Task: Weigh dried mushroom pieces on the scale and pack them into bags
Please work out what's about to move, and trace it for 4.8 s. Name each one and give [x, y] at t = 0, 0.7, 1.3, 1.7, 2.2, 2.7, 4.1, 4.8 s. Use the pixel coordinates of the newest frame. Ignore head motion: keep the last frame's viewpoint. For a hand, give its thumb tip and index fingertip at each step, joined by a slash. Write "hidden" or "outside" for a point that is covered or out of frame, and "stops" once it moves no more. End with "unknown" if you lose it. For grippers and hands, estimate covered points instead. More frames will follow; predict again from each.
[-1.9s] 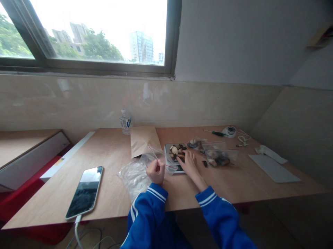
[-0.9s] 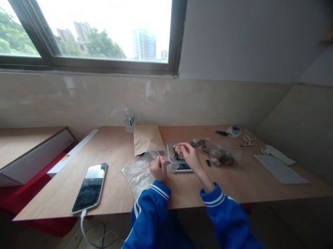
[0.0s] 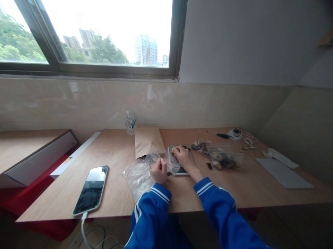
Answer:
large pale mushroom piece: hidden hidden [179, 156] [178, 154] [162, 153] hidden hidden hidden
right hand: [176, 154]/[172, 152] [176, 147]/[177, 143] [179, 153]/[179, 151] [179, 156]/[176, 150] [171, 150]/[171, 143] [186, 137]/[182, 135] [185, 140]/[183, 141] [169, 144]/[164, 145]

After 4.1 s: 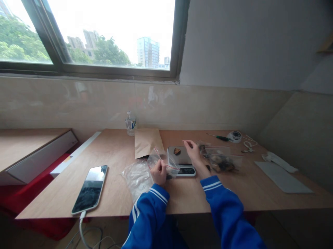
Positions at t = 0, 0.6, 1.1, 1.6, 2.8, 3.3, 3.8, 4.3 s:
clear zip bag with red seal: [165, 164] [165, 164] [165, 163] [165, 163] [181, 166] [183, 179] [183, 178] [182, 175]
large pale mushroom piece: hidden hidden hidden hidden [185, 169] [192, 180] [192, 177] [191, 172]
brown mushroom cap: [177, 151] [178, 152] [178, 152] [200, 144] hidden hidden hidden hidden
left hand: [162, 162]/[163, 171] [162, 162]/[163, 170] [159, 161]/[161, 170] [160, 161]/[162, 170] [164, 159]/[158, 152] [170, 164]/[172, 165] [171, 169]/[170, 167] [168, 167]/[168, 167]
right hand: [185, 142]/[183, 142] [169, 145]/[164, 147] [177, 154]/[177, 151] [197, 141]/[193, 140] [187, 165]/[182, 162] [194, 172]/[191, 175] [196, 171]/[194, 169] [199, 165]/[195, 165]

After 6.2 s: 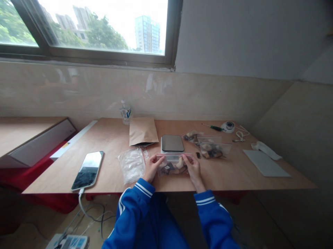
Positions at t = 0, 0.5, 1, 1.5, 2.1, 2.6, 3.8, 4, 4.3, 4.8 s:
clear zip bag with red seal: [173, 165] [169, 165] [168, 165] [167, 165] [169, 163] [169, 164] [169, 163] [170, 163] [169, 161] [181, 159]
large pale mushroom piece: [180, 163] hidden hidden hidden hidden hidden hidden [176, 163] [175, 162] [189, 161]
left hand: [165, 157]/[165, 158] [164, 157]/[164, 158] [163, 157]/[163, 157] [163, 157]/[162, 161] [161, 156]/[162, 155] [160, 157]/[161, 157] [159, 155]/[160, 155] [161, 155]/[161, 155] [155, 153]/[158, 156] [147, 152]/[153, 156]
right hand: [183, 156]/[182, 155] [172, 156]/[170, 154] [167, 155]/[166, 158] [168, 155]/[166, 156] [166, 154]/[165, 156] [162, 154]/[163, 155] [169, 155]/[170, 157] [173, 155]/[173, 158] [181, 154]/[177, 157] [194, 152]/[192, 155]

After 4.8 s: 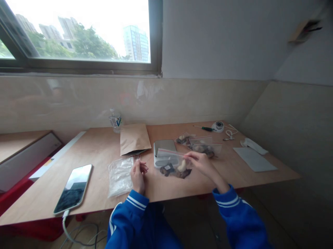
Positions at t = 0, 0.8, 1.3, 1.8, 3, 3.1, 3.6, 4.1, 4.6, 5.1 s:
clear zip bag with red seal: [174, 165] [196, 147] stops
small dark mushroom piece: hidden hidden [171, 149] [165, 147] stops
large pale mushroom piece: [182, 166] [199, 147] stops
left hand: [139, 160]/[145, 164] [142, 160]/[146, 166] [142, 160]/[147, 166] [141, 162]/[142, 161] [127, 148]/[125, 149] [127, 148]/[125, 148] [128, 150]/[128, 153] stops
right hand: [185, 156]/[184, 159] [191, 160]/[184, 157] [176, 148]/[172, 143] [189, 160]/[184, 161] [144, 161]/[137, 154] [138, 162]/[133, 153] unknown

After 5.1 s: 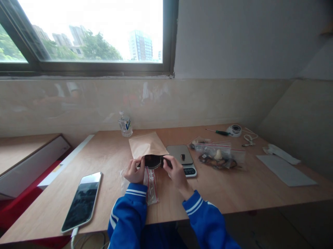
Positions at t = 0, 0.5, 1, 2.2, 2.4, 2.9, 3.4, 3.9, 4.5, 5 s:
handful of dark mushroom pieces: [168, 163] [179, 150] [180, 152] hidden hidden [179, 153] stops
round tan mushroom cap: hidden hidden hidden hidden hidden hidden [165, 165] [176, 158] stops
left hand: [143, 157]/[142, 160] [143, 157]/[142, 160] [143, 157]/[142, 160] [143, 157]/[143, 160] [143, 157]/[142, 160] [137, 156]/[137, 161] [136, 156]/[135, 160] [138, 156]/[137, 160] stops
right hand: [166, 161]/[163, 157] [176, 146]/[176, 143] [179, 139]/[179, 143] [170, 144]/[170, 147] [170, 148]/[170, 151] [159, 168]/[156, 162] [162, 167]/[162, 168] [162, 169]/[157, 169] [142, 161]/[140, 160] [177, 165]/[171, 162]

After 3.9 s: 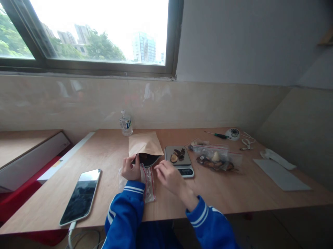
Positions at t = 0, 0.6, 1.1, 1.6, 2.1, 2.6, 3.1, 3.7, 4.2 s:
dark dried mushroom pieces: hidden hidden [180, 170] [184, 159] stops
right hand: [160, 168]/[156, 168] [141, 160]/[139, 159] [175, 165]/[170, 162] [193, 161]/[191, 158] [199, 168]/[198, 168] [189, 148]/[189, 148] [199, 169]/[196, 169] [149, 164]/[143, 157] unknown

